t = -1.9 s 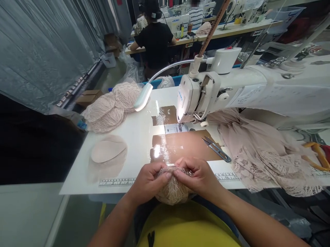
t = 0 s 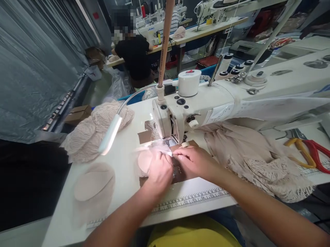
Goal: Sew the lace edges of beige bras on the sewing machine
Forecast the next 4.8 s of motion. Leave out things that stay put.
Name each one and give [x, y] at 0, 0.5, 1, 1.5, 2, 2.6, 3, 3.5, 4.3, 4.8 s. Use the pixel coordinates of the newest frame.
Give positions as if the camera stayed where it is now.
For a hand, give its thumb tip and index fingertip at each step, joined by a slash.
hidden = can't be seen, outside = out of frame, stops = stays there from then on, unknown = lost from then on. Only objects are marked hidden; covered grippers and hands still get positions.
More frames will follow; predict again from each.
beige lace bra cup: [151, 158] [157, 156] [152, 154] [151, 150] [151, 151] [161, 182] [161, 179] [160, 177] [160, 179] [162, 181]
left hand: [165, 160]/[168, 164] [154, 152]/[154, 149] [168, 157]/[172, 151] [166, 152]/[170, 146] [160, 150]/[163, 141] [159, 170]/[165, 166] [162, 158]/[160, 156] [144, 144]/[140, 145] [159, 149]/[149, 148] [164, 162]/[167, 158]
right hand: [181, 155]/[174, 158] [183, 159]/[174, 161] [180, 156]/[170, 153] [179, 155]/[169, 150] [182, 154]/[170, 151] [176, 159]/[169, 158] [177, 161]/[173, 164] [177, 161]/[171, 163] [177, 161]/[172, 164] [178, 161]/[175, 165]

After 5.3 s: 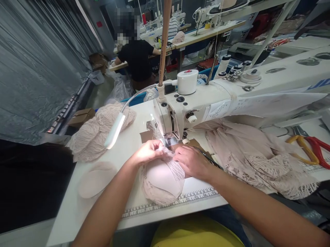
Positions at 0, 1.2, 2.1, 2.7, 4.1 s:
beige lace bra cup: [163, 178] [164, 173] [154, 164] stops
left hand: [171, 153]/[160, 152] [165, 157]/[171, 147] [167, 161]/[165, 166] [164, 166]/[167, 166] [166, 166]/[175, 160]
right hand: [180, 159]/[177, 163] [180, 153]/[173, 153] [180, 158]/[172, 158] [187, 168]/[177, 166] [185, 168]/[177, 165]

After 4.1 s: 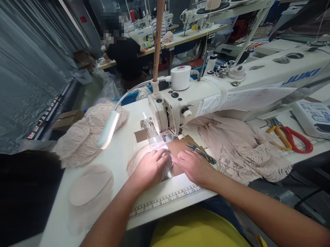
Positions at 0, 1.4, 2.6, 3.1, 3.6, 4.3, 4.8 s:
beige lace bra cup: [150, 162] [149, 159] [143, 143] [142, 143] [157, 165] [158, 165] [154, 160]
left hand: [163, 163]/[171, 157] [159, 157]/[167, 149] [160, 148]/[167, 143] [158, 145]/[164, 141] [159, 152]/[158, 153] [162, 155]/[167, 146] [158, 156]/[166, 153]
right hand: [181, 163]/[173, 161] [181, 160]/[173, 159] [175, 147]/[166, 145] [175, 147]/[165, 146] [175, 144]/[169, 145] [175, 148]/[168, 148] [173, 150]/[169, 152]

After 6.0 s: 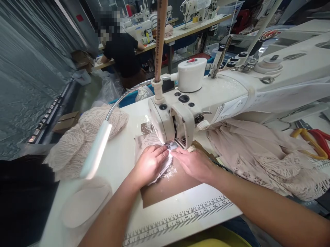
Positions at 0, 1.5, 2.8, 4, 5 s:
beige lace bra cup: [153, 159] [152, 157] [149, 158] stops
left hand: [165, 159]/[170, 152] [167, 165]/[170, 162] [168, 169]/[164, 169] [170, 165]/[172, 160] [168, 161]/[168, 150]
right hand: [180, 157]/[172, 155] [180, 159]/[172, 159] [179, 164]/[171, 164] [181, 166]/[175, 168] [181, 159]/[174, 159]

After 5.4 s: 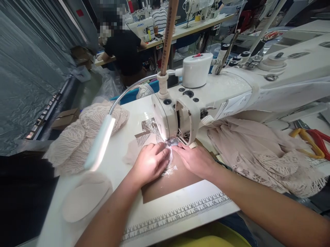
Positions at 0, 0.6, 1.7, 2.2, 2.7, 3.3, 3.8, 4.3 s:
beige lace bra cup: [147, 154] [147, 152] [136, 146] [129, 145] stops
beige lace bra cup: [87, 199] [87, 199] [87, 199] [120, 213] [170, 181] [169, 179] [165, 172] [159, 167]
left hand: [169, 160]/[170, 151] [169, 162]/[172, 156] [137, 150]/[133, 144] [99, 206]/[96, 212] [162, 153]/[159, 161] [171, 163]/[171, 153] [167, 161]/[170, 147] [171, 166]/[173, 159]
right hand: [183, 152]/[174, 149] [181, 156]/[174, 156] unknown

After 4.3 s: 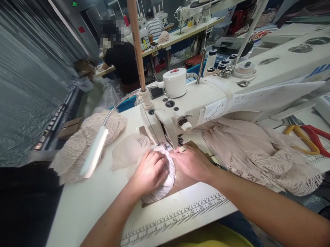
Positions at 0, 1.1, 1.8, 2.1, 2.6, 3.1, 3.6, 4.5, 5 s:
beige lace bra cup: [156, 172] [155, 172] [154, 170] [154, 168] [152, 162] [150, 159] stops
left hand: [167, 170]/[169, 162] [162, 164]/[169, 158] [162, 162]/[168, 156] [161, 161]/[168, 155] [160, 159]/[163, 150] [163, 170]/[162, 162] [157, 161]/[156, 167] [161, 166]/[166, 159] [166, 166]/[168, 156]
right hand: [178, 155]/[172, 160] [176, 158]/[170, 159] [176, 156]/[167, 154] [177, 157]/[168, 155] [175, 157]/[167, 154] [178, 156]/[169, 157] [176, 159]/[167, 160] [179, 162]/[170, 164] [176, 160]/[169, 161]

